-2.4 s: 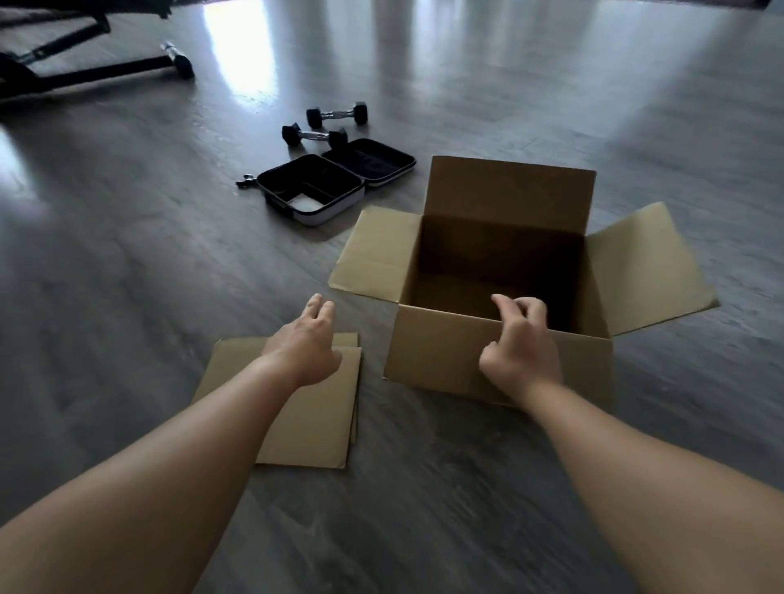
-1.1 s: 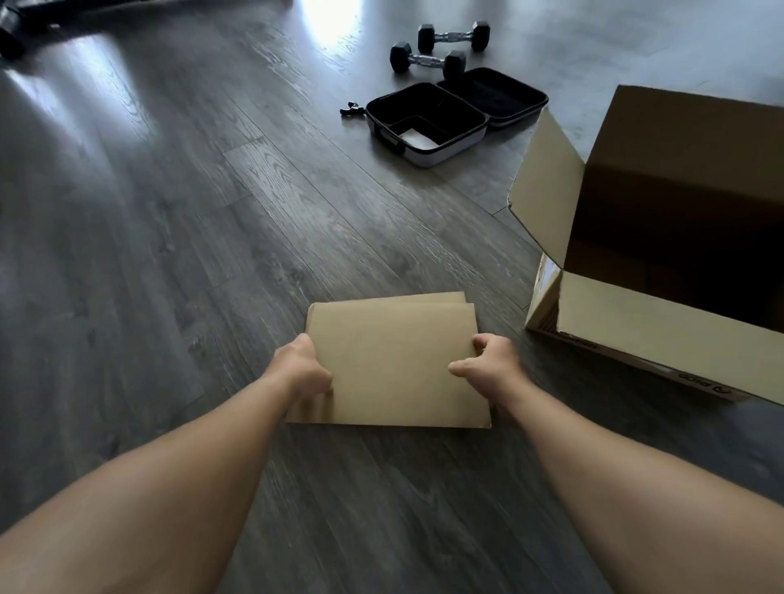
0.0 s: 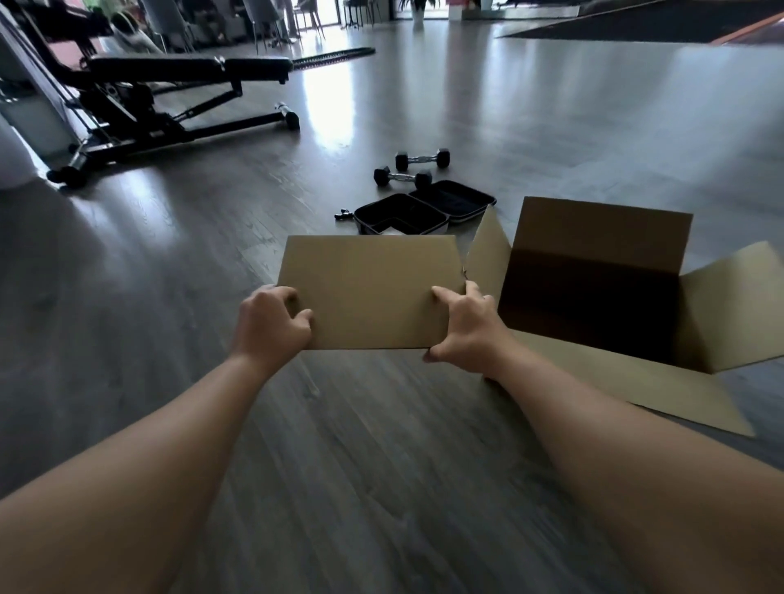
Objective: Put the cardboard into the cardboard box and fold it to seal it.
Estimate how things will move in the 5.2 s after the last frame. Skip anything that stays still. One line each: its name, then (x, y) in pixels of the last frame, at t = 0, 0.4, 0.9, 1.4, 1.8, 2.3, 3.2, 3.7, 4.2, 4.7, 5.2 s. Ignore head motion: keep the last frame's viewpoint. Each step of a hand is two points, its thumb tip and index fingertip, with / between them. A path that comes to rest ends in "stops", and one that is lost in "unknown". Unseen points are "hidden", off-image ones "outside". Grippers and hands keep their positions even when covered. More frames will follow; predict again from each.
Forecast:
flat brown cardboard sheets: (371, 291) (452, 248) (595, 264) (668, 298) (653, 314) (494, 327) (494, 327) (494, 327) hidden hidden hidden
brown cardboard box with white label: (600, 318) (600, 318) (600, 318) (600, 318) (600, 318) (594, 319) (500, 320) (498, 321) (500, 324) (501, 315) (510, 356)
left hand: (311, 308)/(298, 296) (384, 260)/(370, 244) (518, 276)/(507, 266) (595, 307)/(579, 287) (585, 349)/(552, 315) (498, 327)/(487, 309) (397, 349)/(393, 347) (371, 354)/(391, 308) (388, 353)/(423, 325) (399, 339)/(414, 324) (427, 349)/(436, 321)
right hand: (423, 357)/(442, 281) (504, 325)/(532, 252) (647, 351)/(671, 282) (732, 391)/(747, 324) (706, 379)/(725, 333) (640, 354)/(640, 349) (547, 355)/(557, 336) (601, 362)/(624, 371) (613, 369)/(580, 352) (597, 345)/(588, 351) (607, 362)/(613, 371)

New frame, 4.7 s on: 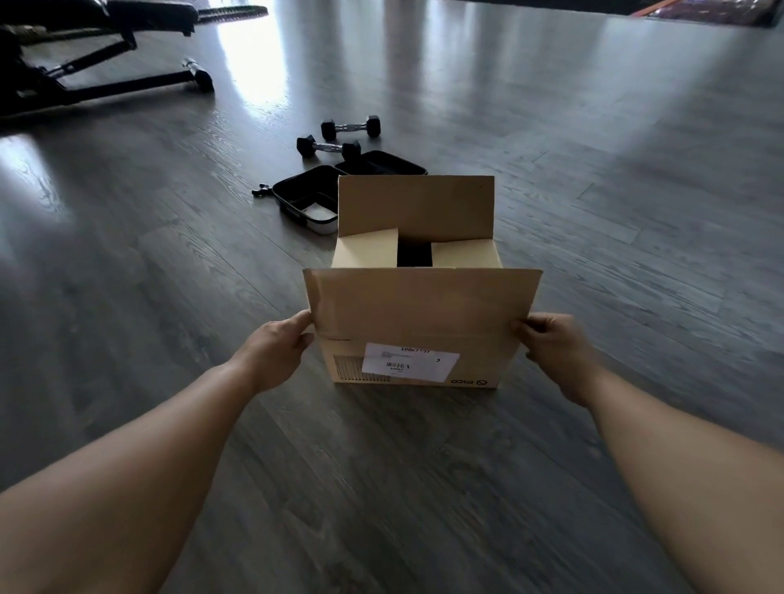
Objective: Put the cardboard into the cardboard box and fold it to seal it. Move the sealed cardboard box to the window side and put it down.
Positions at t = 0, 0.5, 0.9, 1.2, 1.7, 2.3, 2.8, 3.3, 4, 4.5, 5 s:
brown cardboard box with white label: (418, 300) (428, 344) (471, 366) (474, 367) (461, 370) (449, 362) (386, 343) outside hidden hidden hidden
left hand: (308, 334)/(326, 315) (340, 343)/(350, 310) (376, 363)/(387, 323) (396, 382)/(387, 319) (390, 374)/(374, 323) (394, 348)/(369, 311) (329, 330)/(310, 313) outside unknown
right hand: (516, 327)/(508, 333) (526, 344)/(533, 352) (545, 332)/(569, 326) (540, 318)/(590, 283) (523, 333)/(531, 308) (504, 346)/(523, 322) (437, 325)/(463, 295) outside unknown

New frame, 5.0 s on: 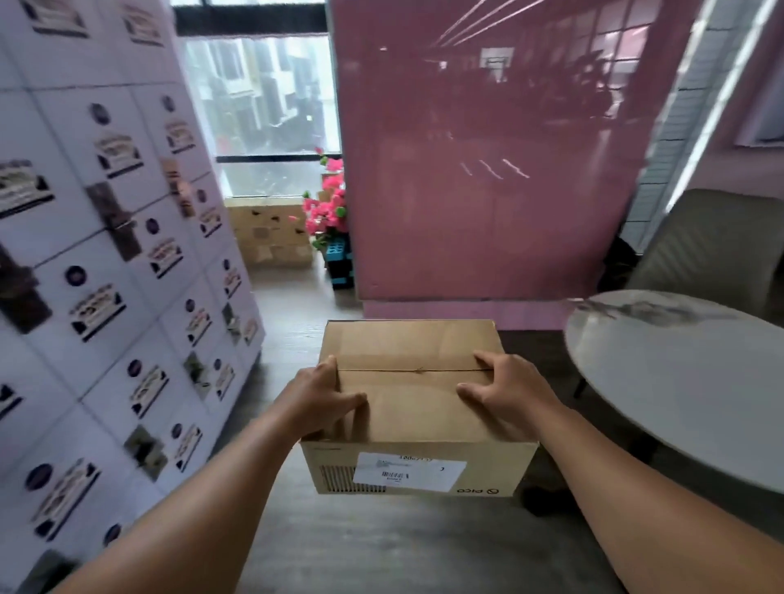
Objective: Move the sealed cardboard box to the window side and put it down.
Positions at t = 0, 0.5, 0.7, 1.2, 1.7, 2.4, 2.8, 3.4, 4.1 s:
brown cardboard box with white label: (415, 407) (302, 272) (299, 247) (298, 195) (281, 174) (269, 154) (253, 149) (247, 152) (244, 166)
left hand: (368, 394)/(351, 377) (284, 285)/(270, 278) (283, 258)/(271, 256) (281, 205)/(270, 206) (268, 182)/(260, 184) (256, 161)/(251, 163) (242, 156)/(238, 156) (234, 159)/(230, 159) (234, 178)/(231, 176)
right hand: (453, 387)/(475, 353) (339, 277)/(356, 264) (330, 250)/(345, 243) (316, 203)/(324, 199) (298, 181)/(307, 177) (282, 161)/(287, 161) (267, 156)/(272, 156) (259, 159)/(262, 159) (258, 179)/(262, 178)

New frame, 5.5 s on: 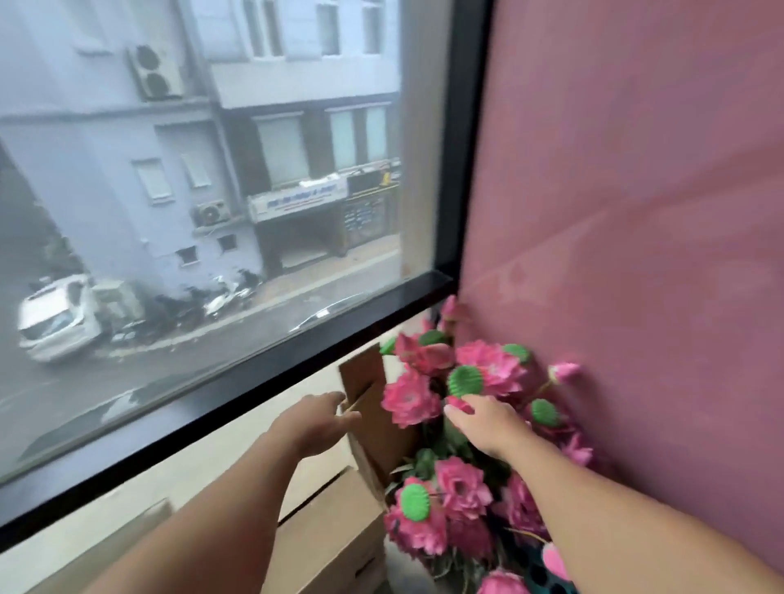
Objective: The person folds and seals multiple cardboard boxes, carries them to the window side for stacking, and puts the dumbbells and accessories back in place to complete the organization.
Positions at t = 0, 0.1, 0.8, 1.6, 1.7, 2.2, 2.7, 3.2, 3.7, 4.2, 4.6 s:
left hand: (366, 414)/(351, 409) (432, 405)/(413, 402) outside unknown
right hand: (454, 405)/(467, 400) (523, 403)/(532, 406) outside unknown

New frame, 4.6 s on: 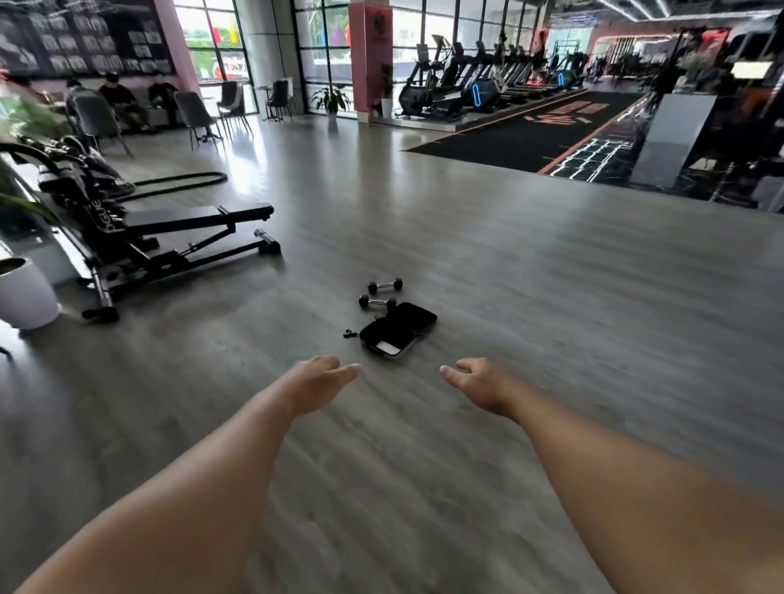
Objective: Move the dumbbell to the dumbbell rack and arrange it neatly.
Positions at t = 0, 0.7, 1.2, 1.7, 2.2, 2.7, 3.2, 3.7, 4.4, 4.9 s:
small black hex dumbbell with chrome handle: (377, 303) (377, 303) (377, 303) (377, 303) (377, 303) (377, 303) (378, 304) (370, 285) (323, 167) (316, 145)
left hand: (358, 358)/(342, 372) (309, 225)/(301, 237) (319, 192)/(313, 203) (342, 179)/(337, 188) (353, 209)/(346, 214) (366, 277)/(361, 284) (371, 300)/(366, 302) (363, 282)/(360, 283) (315, 165)/(312, 166) (308, 144)/(306, 143)
right hand: (434, 360)/(452, 357) (354, 230)/(363, 242) (349, 200)/(359, 208) (364, 188)/(377, 194) (369, 216)/(381, 220) (378, 285)/(384, 290) (387, 301)/(392, 303) (380, 284)/(381, 287) (335, 167)/(337, 170) (327, 146)/(329, 149)

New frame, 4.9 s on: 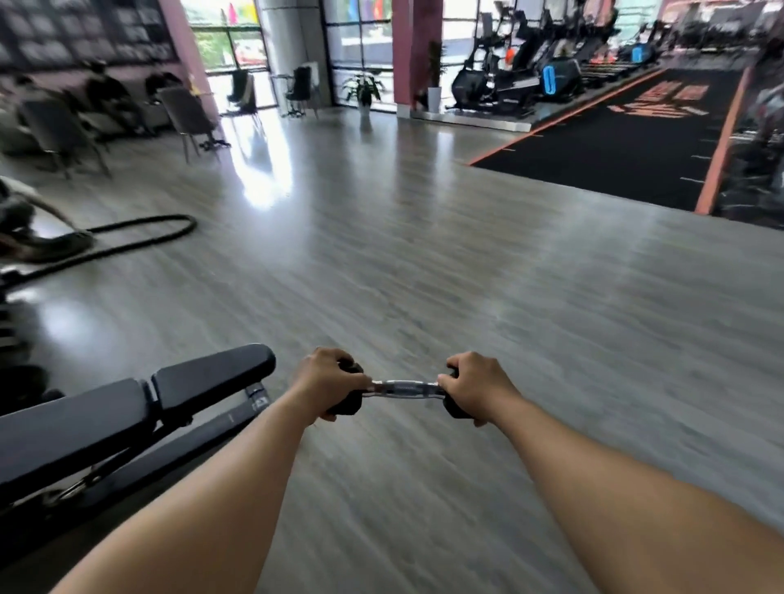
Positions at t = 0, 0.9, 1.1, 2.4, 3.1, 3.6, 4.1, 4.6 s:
small black hex dumbbell with chrome handle: (404, 389) (287, 225) (270, 207) (78, 203) outside outside outside outside
left hand: (371, 380)/(364, 376) (265, 222)/(261, 226) (249, 205)/(246, 207) (65, 209)/(56, 213) outside outside outside outside
right hand: (444, 376)/(453, 389) (305, 213)/(309, 217) (284, 196)/(288, 201) (87, 199)/(92, 200) outside outside outside outside

